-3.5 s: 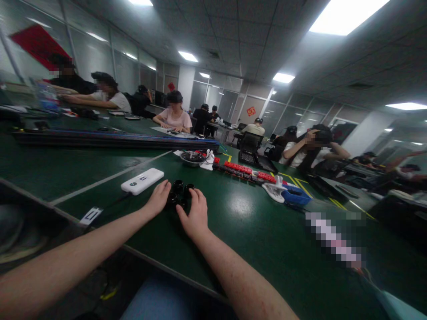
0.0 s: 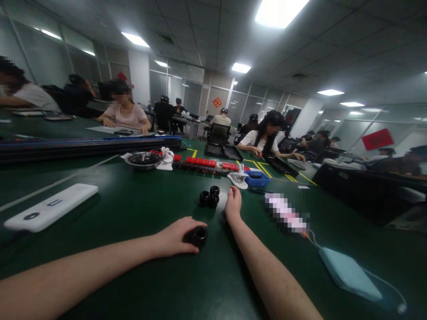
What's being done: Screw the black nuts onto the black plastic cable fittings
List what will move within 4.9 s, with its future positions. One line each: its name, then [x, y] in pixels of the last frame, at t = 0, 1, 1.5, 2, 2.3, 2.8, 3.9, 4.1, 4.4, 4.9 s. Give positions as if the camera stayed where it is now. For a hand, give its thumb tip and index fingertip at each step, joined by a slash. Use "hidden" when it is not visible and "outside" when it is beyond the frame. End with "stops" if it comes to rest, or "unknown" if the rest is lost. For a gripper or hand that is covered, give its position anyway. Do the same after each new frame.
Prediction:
black plastic cable fitting with nut: [199, 236] [209, 234] stops
left hand: [194, 251]/[206, 226] [207, 253]/[209, 235] [207, 251]/[209, 234] [208, 251]/[210, 235] [207, 252]/[212, 232] stops
right hand: [227, 189]/[229, 186] [199, 242]/[205, 212] [202, 241]/[204, 220] [201, 242]/[205, 215] [207, 240]/[202, 214] [208, 243]/[202, 209] [206, 241]/[203, 220] [206, 244]/[200, 218] [203, 241]/[204, 221] [201, 244]/[202, 220]

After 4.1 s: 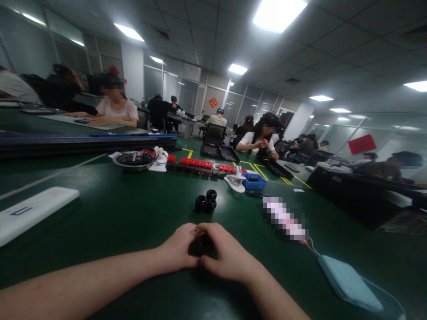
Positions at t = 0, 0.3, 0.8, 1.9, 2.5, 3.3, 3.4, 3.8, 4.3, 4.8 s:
right hand: [203, 259]/[196, 229] [200, 255]/[201, 231] [198, 258]/[199, 230] [205, 255]/[197, 228] [206, 252]/[199, 221] [198, 254]/[201, 222] [201, 252]/[200, 225] [200, 255]/[201, 222] [201, 253]/[202, 220] [204, 250]/[205, 213]

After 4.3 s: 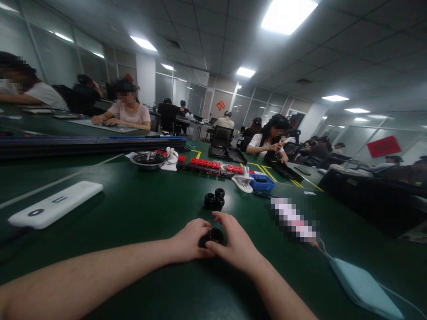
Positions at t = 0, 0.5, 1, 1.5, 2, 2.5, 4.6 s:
black plastic cable fitting with nut: [214, 237] [214, 238] [214, 238] [211, 241] [211, 249] [211, 251] [214, 245]
left hand: [214, 256]/[215, 238] [214, 256]/[215, 237] [213, 255]/[214, 237] [211, 254]/[216, 237] [216, 247]/[218, 238] [213, 252]/[220, 237] unknown
right hand: [211, 245]/[212, 215] [214, 242]/[215, 208] [216, 244]/[211, 213] [209, 246]/[207, 223] [215, 237]/[209, 222] [218, 240]/[217, 218] unknown

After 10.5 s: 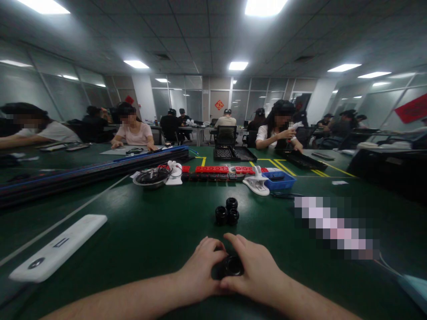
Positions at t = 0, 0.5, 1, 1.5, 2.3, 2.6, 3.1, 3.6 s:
left hand: [234, 292]/[230, 265] [228, 284]/[231, 260] [228, 285]/[232, 257] stops
right hand: [223, 285]/[223, 241] [227, 279]/[222, 247] [223, 284]/[223, 243] [227, 287]/[220, 242] [231, 274]/[224, 243] [231, 278]/[227, 238] [231, 282]/[225, 240] [233, 279]/[227, 238]

